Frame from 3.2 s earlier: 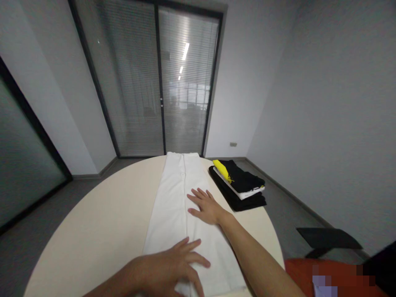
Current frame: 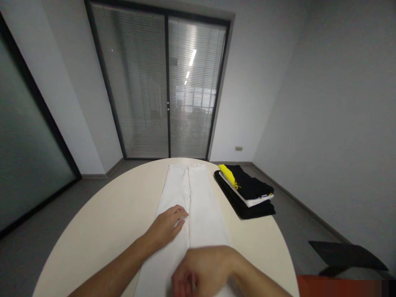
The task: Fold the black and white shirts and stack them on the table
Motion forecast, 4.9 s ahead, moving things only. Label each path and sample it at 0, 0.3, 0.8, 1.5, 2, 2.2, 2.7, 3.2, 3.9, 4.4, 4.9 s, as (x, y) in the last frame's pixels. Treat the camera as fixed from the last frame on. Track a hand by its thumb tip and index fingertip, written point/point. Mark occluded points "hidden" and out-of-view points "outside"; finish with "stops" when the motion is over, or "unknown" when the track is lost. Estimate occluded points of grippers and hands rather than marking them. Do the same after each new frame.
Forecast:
left hand: (182, 220)/(189, 218) (186, 204)/(184, 198) (186, 194)/(187, 194) (189, 196)/(188, 188) (183, 201)/(184, 191) (183, 202)/(183, 190) (167, 185)/(167, 182) (168, 191)/(168, 187) (181, 198)/(181, 190) (183, 218)/(187, 204) (176, 218)/(184, 212)
right hand: outside (198, 212)/(195, 206) (194, 218)/(191, 202) (192, 217)/(192, 202) (189, 239)/(182, 219) (189, 240)/(182, 219) (193, 219)/(189, 204) (192, 214)/(191, 198) (190, 216)/(194, 199) (193, 218)/(193, 213) outside

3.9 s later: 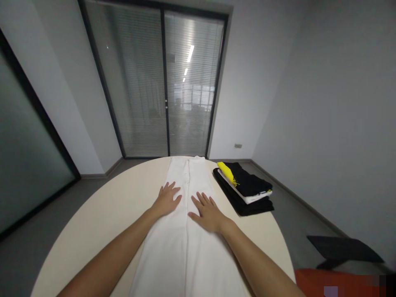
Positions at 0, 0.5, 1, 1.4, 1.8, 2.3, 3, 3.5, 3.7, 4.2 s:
white shirt: (187, 224) (187, 224) (187, 224) (188, 223) (188, 222) (188, 214) (189, 205) (188, 205) (188, 212) (188, 217)
left hand: (180, 196)/(180, 189) (182, 216)/(185, 202) (174, 217)/(183, 210) (175, 216)/(183, 209) (178, 225)/(182, 229) (184, 239)/(187, 218) (186, 214)/(184, 206) (168, 207)/(169, 205) (164, 218)/(167, 215) (164, 210)/(164, 213)
right hand: (188, 214)/(192, 197) (192, 216)/(192, 211) outside outside (199, 287)/(190, 275) (193, 225)/(193, 223) (217, 247)/(199, 219) (202, 203)/(203, 208) (204, 213)/(205, 215) (208, 205)/(205, 206)

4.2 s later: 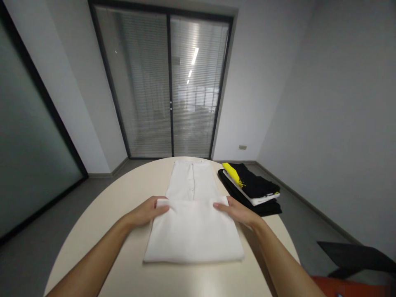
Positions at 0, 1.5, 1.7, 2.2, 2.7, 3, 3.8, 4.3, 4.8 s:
white shirt: (193, 216) (193, 237) (193, 235) (193, 239) (193, 240) (193, 243) (193, 248) stops
left hand: (171, 208)/(171, 211) (164, 225)/(165, 224) (168, 212)/(168, 213) (164, 222)/(165, 220) (168, 205)/(168, 205) (163, 219)/(167, 217) (169, 217)/(167, 218) (165, 197)/(167, 196) (166, 192)/(170, 188)
right hand: (214, 204)/(210, 206) (215, 220)/(216, 222) (214, 211)/(213, 213) (215, 218)/(215, 219) (212, 205)/(210, 205) (214, 218)/(214, 218) (214, 218)/(213, 219) (211, 202)/(208, 202) (172, 192)/(174, 189)

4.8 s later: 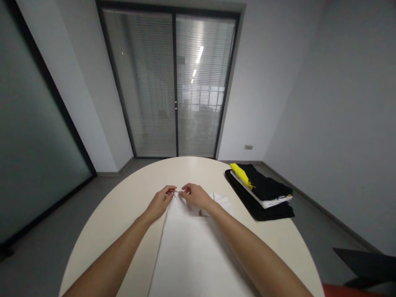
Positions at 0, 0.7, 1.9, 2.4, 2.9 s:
right hand: (180, 194)/(182, 190) (175, 196)/(175, 190) (175, 192)/(174, 194) (174, 190)/(173, 191) (223, 197)/(218, 198)

